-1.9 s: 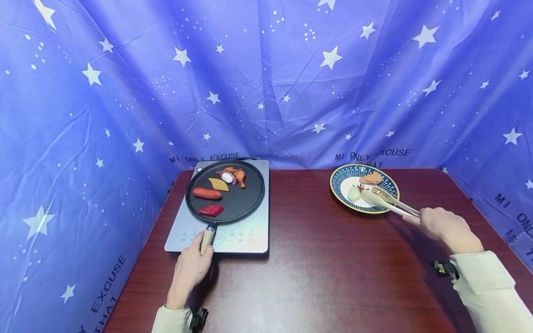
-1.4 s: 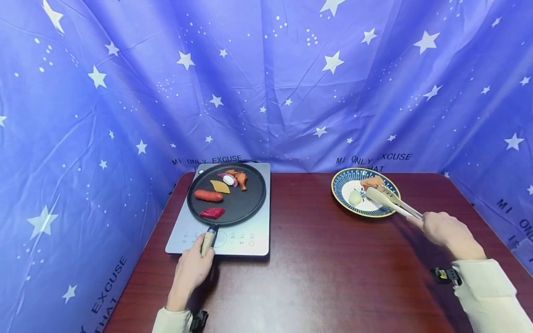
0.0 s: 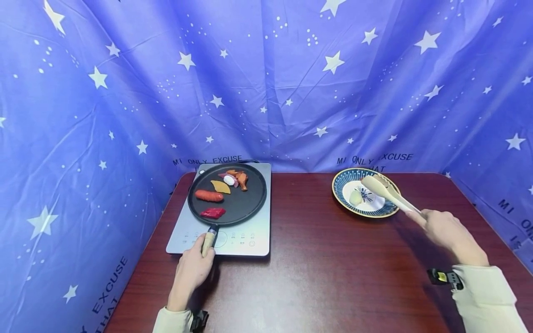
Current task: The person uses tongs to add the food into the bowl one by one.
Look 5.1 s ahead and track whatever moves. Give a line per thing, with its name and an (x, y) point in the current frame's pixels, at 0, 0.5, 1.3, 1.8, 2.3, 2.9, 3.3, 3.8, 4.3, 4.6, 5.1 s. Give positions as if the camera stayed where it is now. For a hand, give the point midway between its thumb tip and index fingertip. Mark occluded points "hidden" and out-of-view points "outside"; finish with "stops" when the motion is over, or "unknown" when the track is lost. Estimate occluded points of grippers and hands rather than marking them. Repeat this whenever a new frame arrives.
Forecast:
cream-tipped kitchen tongs: (397, 201) (390, 197) (371, 187) (349, 180) (319, 179) (287, 190) (275, 197) (268, 206) (264, 207) (263, 207) (259, 204)
reddish-brown chicken wing: hidden hidden (336, 167) (316, 164) (285, 164) hidden hidden hidden (240, 195) (239, 194) (236, 191)
right hand: (422, 220) (417, 219) (397, 209) (378, 202) (348, 196) (314, 204) (301, 210) (290, 217) (285, 219) (283, 219) (279, 217)

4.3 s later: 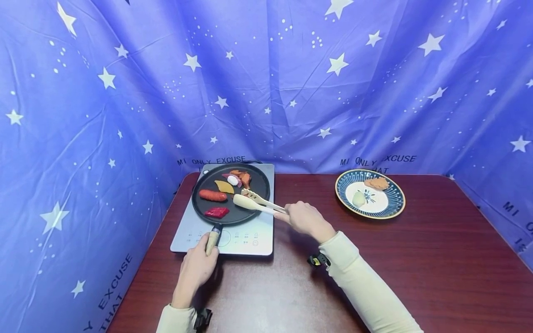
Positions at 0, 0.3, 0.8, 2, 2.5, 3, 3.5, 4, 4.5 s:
cream-tipped kitchen tongs: (267, 207) (267, 207) (262, 204) (256, 201) (256, 200) (259, 196) (284, 189) (324, 189) (351, 194)
right hand: (289, 219) (286, 219) (282, 217) (276, 213) (276, 211) (281, 207) (306, 204) (346, 207) (373, 211)

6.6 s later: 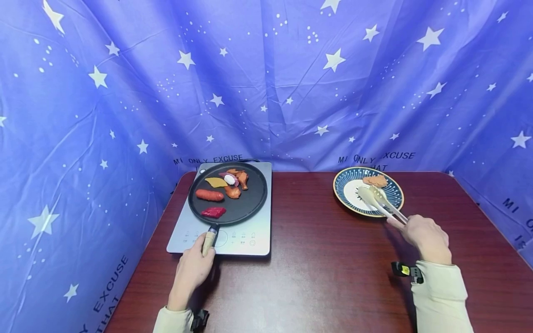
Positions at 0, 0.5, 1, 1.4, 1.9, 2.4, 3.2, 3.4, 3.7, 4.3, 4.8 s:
cream-tipped kitchen tongs: (385, 206) (382, 205) (380, 202) (376, 201) (370, 200) (360, 197) (334, 196) (328, 195) (316, 194) (286, 201) (270, 206)
pale garlic clove: (364, 192) (361, 191) (357, 187) (353, 183) (345, 180) (333, 177) (306, 178) (299, 176) (287, 177) (256, 185) (242, 194)
right hand: (407, 227) (403, 226) (402, 225) (397, 225) (391, 222) (383, 222) (360, 222) (353, 220) (340, 218) (310, 219) (294, 225)

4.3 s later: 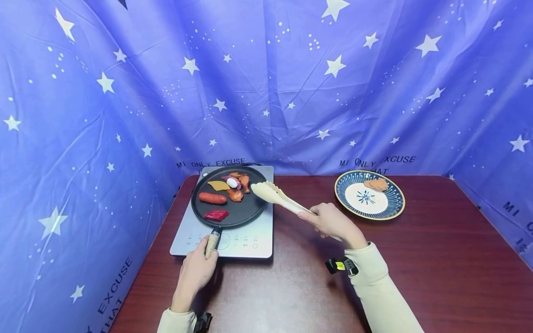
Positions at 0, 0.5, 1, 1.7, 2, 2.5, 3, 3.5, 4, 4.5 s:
cream-tipped kitchen tongs: (288, 203) (273, 209) (265, 213) (258, 212) (257, 211) (257, 208) (257, 206) (256, 206) (268, 194) (316, 185)
pale garlic clove: (259, 188) (244, 197) (237, 204) (230, 205) stops
right hand: (312, 222) (296, 228) (291, 229) (281, 227) (279, 226) (279, 223) (279, 220) (279, 218) (294, 209) (341, 200)

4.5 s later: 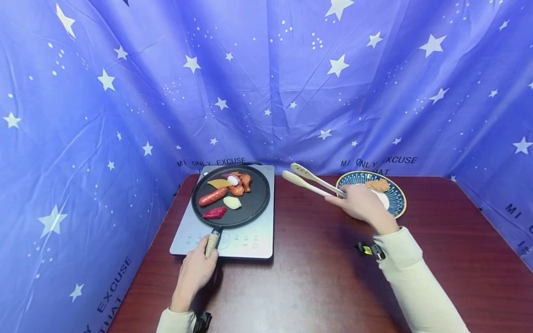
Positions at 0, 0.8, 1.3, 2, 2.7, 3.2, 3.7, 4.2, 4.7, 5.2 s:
cream-tipped kitchen tongs: (317, 185) (375, 191) (395, 195) (399, 196) (399, 195) (397, 200) (398, 201) (396, 203) (393, 205) (389, 209)
breaded fried chicken piece: (378, 185) (378, 185) (378, 185) (378, 185) (375, 189) (377, 190) (379, 189) (378, 190) (377, 192) (372, 193)
right hand: (343, 201) (402, 205) (423, 208) (427, 212) (429, 206) (428, 214) (423, 221) (421, 222) (420, 225) (416, 231)

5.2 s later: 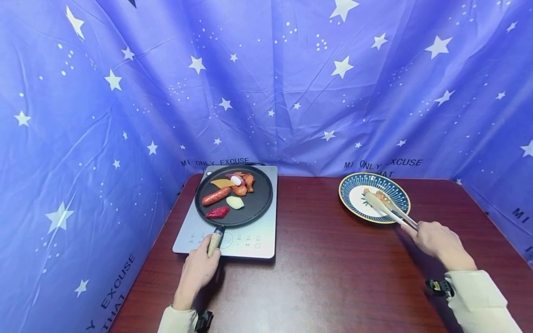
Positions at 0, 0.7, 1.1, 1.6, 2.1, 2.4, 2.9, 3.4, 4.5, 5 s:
cream-tipped kitchen tongs: (392, 211) (389, 215) (387, 213) (385, 209) (383, 204) (385, 205) (382, 200) (365, 198) (317, 191) (300, 193)
breaded fried chicken piece: (375, 195) (368, 198) (367, 197) (363, 191) (361, 187) (363, 187) (358, 182) (339, 176) (290, 171) (276, 172)
right hand: (420, 233) (416, 238) (416, 237) (413, 234) (410, 230) (411, 231) (410, 227) (393, 222) (342, 215) (325, 216)

